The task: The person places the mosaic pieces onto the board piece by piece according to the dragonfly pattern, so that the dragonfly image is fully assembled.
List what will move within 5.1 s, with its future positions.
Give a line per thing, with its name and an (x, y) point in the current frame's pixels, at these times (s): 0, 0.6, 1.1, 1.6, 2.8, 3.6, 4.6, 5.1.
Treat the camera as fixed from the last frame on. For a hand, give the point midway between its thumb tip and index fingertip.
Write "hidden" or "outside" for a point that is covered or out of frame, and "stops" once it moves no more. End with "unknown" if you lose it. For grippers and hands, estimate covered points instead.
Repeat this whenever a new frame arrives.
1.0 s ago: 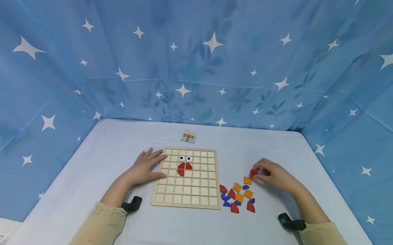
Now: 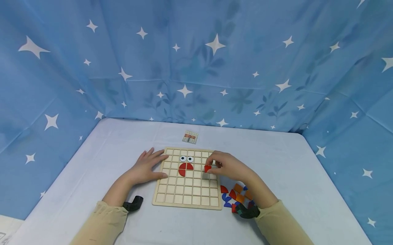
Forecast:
red quarter-circle tile: (208, 169) (191, 169) (189, 172) stops
right hand: (210, 170) (193, 171) (190, 174) (191, 173) (198, 167) (245, 173) (251, 181) (250, 182)

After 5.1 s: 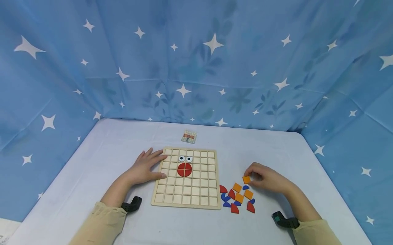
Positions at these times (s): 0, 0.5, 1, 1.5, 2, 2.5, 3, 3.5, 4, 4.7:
orange square tile: (246, 180) (246, 176) (233, 170) (214, 162) (197, 162) (180, 163) (173, 164) stops
right hand: (249, 181) (249, 178) (237, 171) (218, 163) (200, 162) (183, 163) (175, 165) (175, 166) (176, 165) (204, 162)

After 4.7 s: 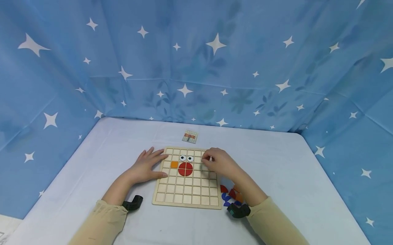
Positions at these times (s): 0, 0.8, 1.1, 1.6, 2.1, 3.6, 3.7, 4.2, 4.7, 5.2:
red quarter-circle tile: (223, 189) (223, 189) (223, 189) (223, 189) (222, 187) (228, 173) (229, 173) (226, 177) (227, 177) (225, 172)
right hand: (205, 162) (233, 180) (229, 186) (226, 187) (225, 186) (228, 176) (228, 177) (230, 177) (230, 178) (228, 174)

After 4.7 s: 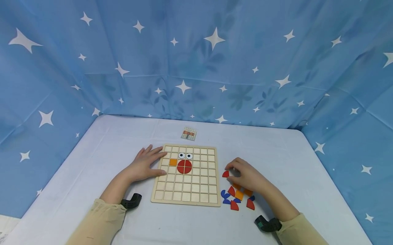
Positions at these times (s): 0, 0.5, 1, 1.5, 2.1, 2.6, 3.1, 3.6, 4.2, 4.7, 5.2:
red quarter-circle tile: (226, 174) (224, 170) (198, 161) (172, 161) (165, 161) stops
right hand: (229, 176) (228, 171) (202, 162) (176, 161) (168, 163) (171, 161) (202, 160) (232, 174) (237, 183) stops

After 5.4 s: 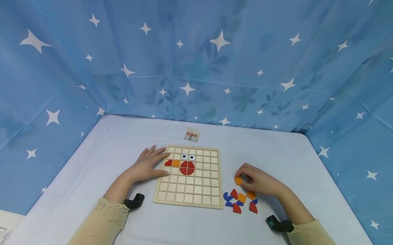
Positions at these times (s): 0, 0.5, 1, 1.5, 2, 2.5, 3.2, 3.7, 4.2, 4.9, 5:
orange square tile: (238, 180) (228, 171) (203, 165) (183, 164) (176, 169) stops
right hand: (240, 183) (231, 173) (204, 166) (185, 165) (177, 170) (176, 172) (178, 169) (192, 162) (231, 166) (235, 189) (235, 188)

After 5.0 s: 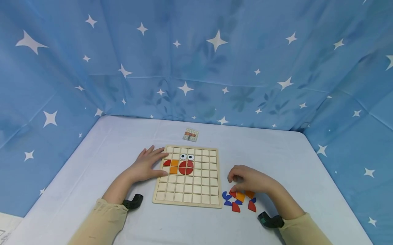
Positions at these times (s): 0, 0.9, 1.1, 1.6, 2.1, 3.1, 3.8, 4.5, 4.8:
red quarter-circle tile: (233, 193) (234, 178) (235, 177) (232, 174) (232, 176) (214, 165) (186, 163) (169, 166) (165, 168)
right hand: (233, 187) (234, 181) (235, 180) (236, 176) (235, 177) (217, 168) (189, 163) (173, 167) (168, 169)

